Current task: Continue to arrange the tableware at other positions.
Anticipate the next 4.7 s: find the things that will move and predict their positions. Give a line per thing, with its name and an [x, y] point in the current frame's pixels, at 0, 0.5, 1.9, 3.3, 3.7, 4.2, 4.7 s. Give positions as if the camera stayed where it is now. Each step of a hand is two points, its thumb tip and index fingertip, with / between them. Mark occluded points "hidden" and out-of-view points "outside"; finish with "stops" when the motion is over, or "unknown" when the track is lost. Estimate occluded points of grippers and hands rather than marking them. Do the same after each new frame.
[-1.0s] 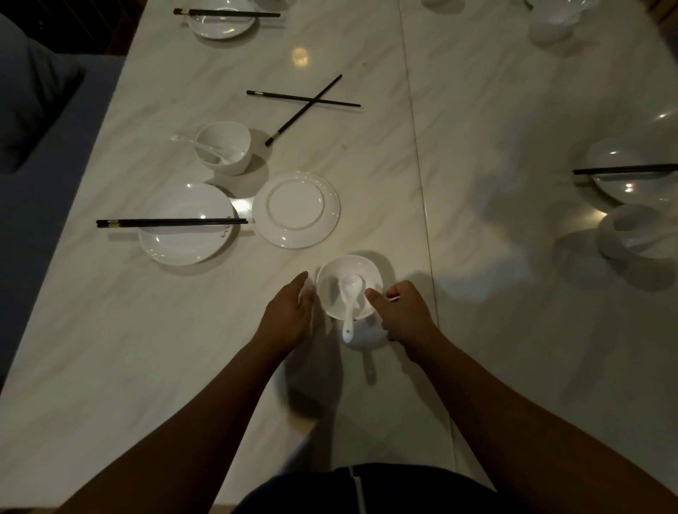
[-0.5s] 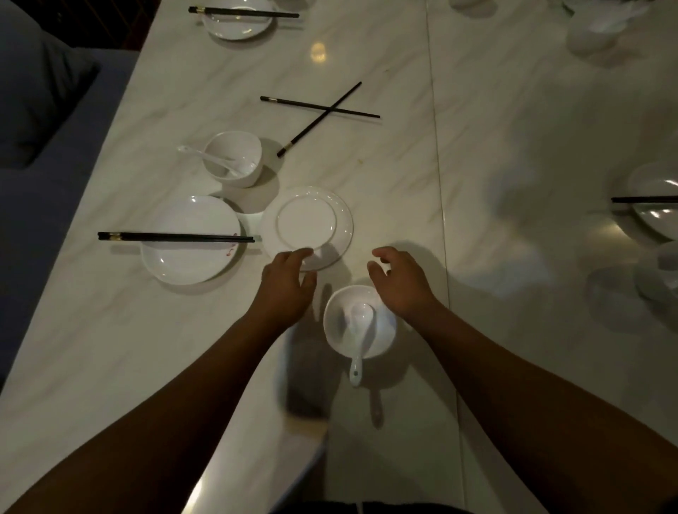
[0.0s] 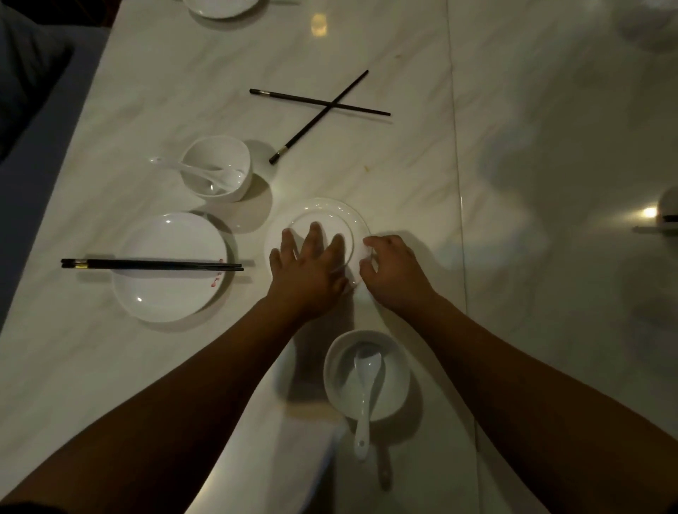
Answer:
white plate with red lettering: [317, 244] [358, 246] [522, 412] [478, 461] [479, 451] [478, 442] [478, 442]
left hand: [349, 273]/[339, 231] [348, 238]/[320, 216] [480, 442]/[448, 395] [424, 482]/[425, 443] [432, 481]/[435, 442] [438, 378]/[420, 329] [318, 228]/[313, 206]
right hand: [363, 257]/[367, 236] [380, 259]/[408, 234] [607, 432]/[576, 400] [551, 485]/[540, 469] [553, 475]/[539, 459] [485, 356]/[481, 326] [349, 201]/[351, 179]

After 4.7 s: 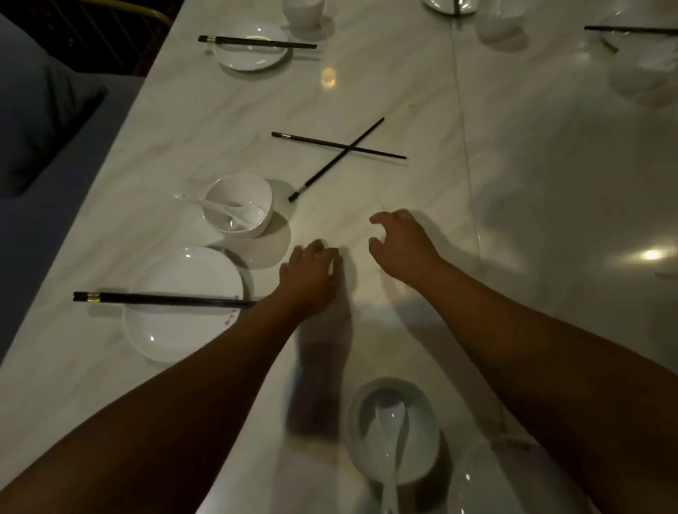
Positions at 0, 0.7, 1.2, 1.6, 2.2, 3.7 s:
pair of black chopsticks: [339, 152] [347, 162] [398, 253] [544, 364] outside outside
left hand: [339, 267]/[333, 244] [360, 265]/[341, 226] [364, 254]/[355, 229] [488, 395]/[490, 396] outside outside
right hand: [371, 240]/[372, 219] [361, 162]/[354, 152] [416, 250]/[409, 250] [562, 391]/[564, 348] outside outside

